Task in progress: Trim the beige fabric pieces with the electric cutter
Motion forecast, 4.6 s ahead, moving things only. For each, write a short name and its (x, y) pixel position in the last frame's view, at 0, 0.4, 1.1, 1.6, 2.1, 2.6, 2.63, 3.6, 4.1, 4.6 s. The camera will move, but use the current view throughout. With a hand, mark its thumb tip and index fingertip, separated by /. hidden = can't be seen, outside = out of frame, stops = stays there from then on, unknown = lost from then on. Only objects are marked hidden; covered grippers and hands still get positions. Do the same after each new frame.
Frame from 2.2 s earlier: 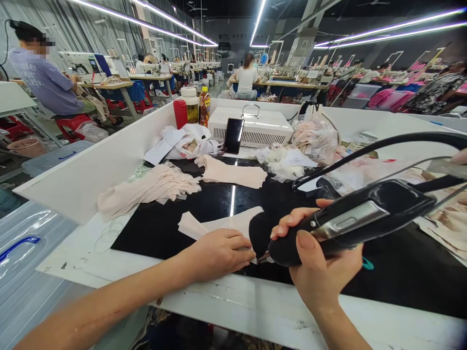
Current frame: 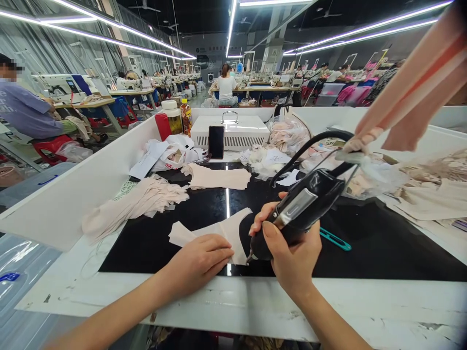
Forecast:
black electric cutter: (299, 211) (331, 197) (304, 190) (301, 189) (308, 187) (303, 188) (303, 188) (309, 195) (316, 197) (322, 196)
beige fabric piece: (215, 235) (216, 256) (210, 257) (209, 256) (208, 255) (208, 255) (208, 255) (209, 256) (213, 255) (215, 257)
left hand: (229, 259)/(237, 257) (223, 283)/(228, 283) (252, 256)/(257, 244) (247, 254)/(252, 241) (247, 254)/(252, 241) (247, 255)/(253, 241) (247, 255)/(253, 241) (247, 255)/(253, 241) (238, 253)/(246, 249) (242, 253)/(245, 251)
right hand: (258, 220)/(280, 207) (287, 201)/(307, 197) (271, 194)/(290, 191) (270, 195)/(289, 191) (274, 192)/(295, 191) (271, 193)/(290, 190) (271, 193)/(290, 190) (275, 199)/(295, 193) (276, 202)/(297, 196) (282, 201)/(303, 194)

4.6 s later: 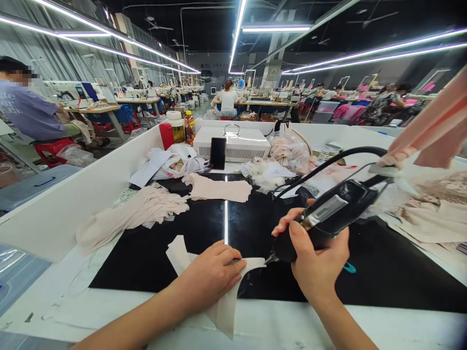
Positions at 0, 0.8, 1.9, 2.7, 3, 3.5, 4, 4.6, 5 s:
black electric cutter: (326, 216) (319, 209) (307, 220) (310, 220) (326, 219) (324, 221) (338, 237) (342, 241) (343, 245)
beige fabric piece: (214, 274) (215, 275) (213, 273) (212, 273) (211, 273) (212, 273) (216, 267) (216, 263) (216, 262)
left hand: (242, 271)/(245, 268) (243, 272)/(246, 267) (241, 271)/(247, 267) (241, 271)/(247, 265) (240, 270)/(246, 266) (231, 269)/(237, 263) (215, 265)/(228, 268) (211, 267)/(230, 264) (214, 272)/(228, 270)
right hand: (285, 218)/(306, 212) (279, 212)/(300, 202) (273, 222)/(292, 209) (274, 223)/(293, 211) (286, 220)/(308, 208) (281, 222)/(302, 217) (287, 237)/(316, 222) (287, 241)/(318, 229) (287, 244)/(320, 232)

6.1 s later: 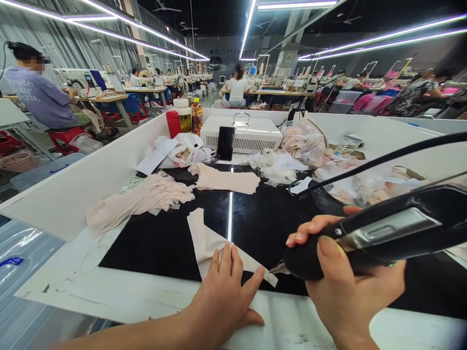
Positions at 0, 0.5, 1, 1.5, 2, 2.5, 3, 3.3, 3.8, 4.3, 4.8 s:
black electric cutter: (381, 233) (341, 212) (343, 211) (332, 211) (321, 206) (314, 206) (307, 201) (304, 202) (304, 204) (325, 217) (325, 218)
left hand: (263, 324)/(260, 268) (269, 329)/(260, 268) (270, 328)/(260, 268) (270, 329)/(262, 267) (270, 327)/(262, 268) (267, 327)/(261, 268) (261, 323)/(258, 271) (260, 321)/(258, 271) (258, 320)/(257, 270) (254, 323)/(254, 268) (245, 287)/(240, 262)
right hand: (310, 227)/(343, 213) (285, 213)/(312, 200) (289, 212)/(315, 201) (279, 214)/(304, 200) (276, 209)/(301, 196) (272, 210)/(295, 197) (264, 207)/(286, 201) (260, 208)/(282, 201) (261, 208)/(283, 203) (275, 220)/(302, 204) (275, 221)/(303, 205)

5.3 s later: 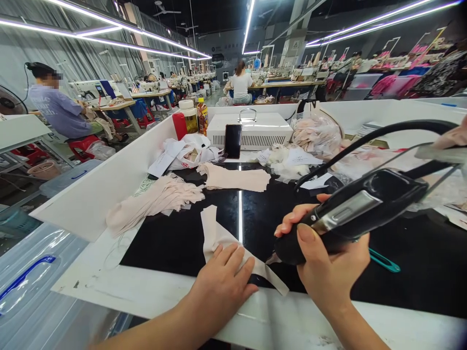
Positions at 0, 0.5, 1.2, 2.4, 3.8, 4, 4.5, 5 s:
black electric cutter: (350, 215) (351, 214) (338, 204) (299, 196) (341, 213) (341, 217) (333, 220) (337, 220)
beige fabric piece: (231, 252) (231, 253) (233, 255) (230, 254) (224, 248) (223, 250) (217, 250) (218, 249)
left hand: (259, 287)/(253, 260) (259, 286)/(253, 262) (268, 304)/(262, 265) (264, 297)/(262, 268) (225, 246)/(224, 245) (223, 245)/(222, 244) (249, 277)/(252, 283) (245, 275)/(253, 268)
right hand: (294, 219)/(321, 203) (294, 219)/(321, 203) (284, 211)/(310, 195) (256, 206)/(280, 197) (295, 213)/(316, 202) (292, 218)/(316, 202) (279, 225)/(306, 210) (286, 227)/(311, 208)

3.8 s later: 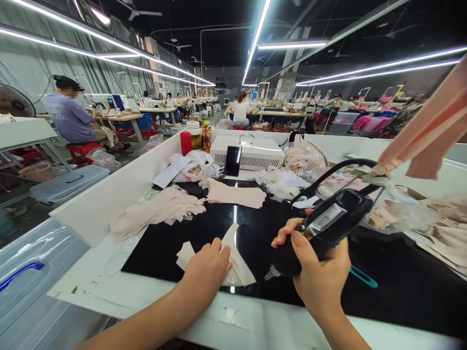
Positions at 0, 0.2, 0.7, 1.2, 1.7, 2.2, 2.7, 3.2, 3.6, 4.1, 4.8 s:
black electric cutter: (324, 227) (324, 230) (318, 232) (320, 232) (326, 232) (309, 217) (307, 215) (296, 210) (295, 210) (306, 222) (311, 224)
beige fabric piece: (221, 262) (221, 263) (216, 262) (216, 260) (217, 261) (218, 262) (217, 261) (218, 262) (218, 262) (221, 271) (222, 273)
left hand: (222, 260)/(221, 258) (220, 258)/(220, 257) (245, 290)/(249, 297) (241, 287)/(250, 281) (242, 288)/(249, 281) (243, 288)/(251, 281) (244, 287)/(252, 279) (245, 287)/(253, 279) (244, 287)/(252, 279) (241, 287)/(247, 285) (243, 281)/(246, 279)
right hand: (288, 226)/(305, 217) (285, 230)/(304, 218) (275, 235)/(297, 224) (281, 236)/(300, 222) (280, 236)/(300, 221) (270, 220)/(292, 209) (268, 218)/(289, 207) (261, 213)/(282, 205) (261, 213)/(281, 206) (266, 225)/(288, 214) (269, 228)/(290, 216)

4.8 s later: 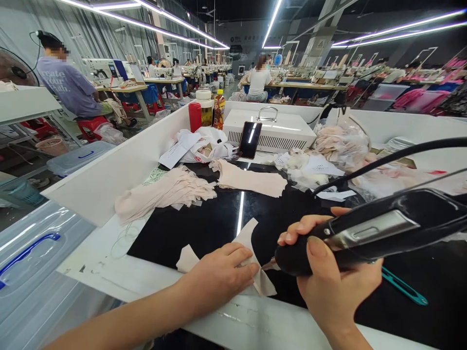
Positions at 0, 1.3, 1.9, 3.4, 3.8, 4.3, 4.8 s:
black electric cutter: (372, 233) (340, 207) (357, 223) (361, 227) (351, 218) (339, 208) (331, 202)
beige fabric piece: (231, 262) (233, 265) (238, 284) stops
left hand: (255, 275)/(257, 271) (255, 279)/(258, 271) (247, 251)/(255, 251) (243, 289)/(254, 267) stops
right hand: (304, 230)/(333, 216) (289, 207)/(316, 199) (296, 221)/(325, 208) (297, 222)/(325, 210) (290, 216)/(322, 205) (286, 207)/(314, 201) (282, 200)/(310, 194)

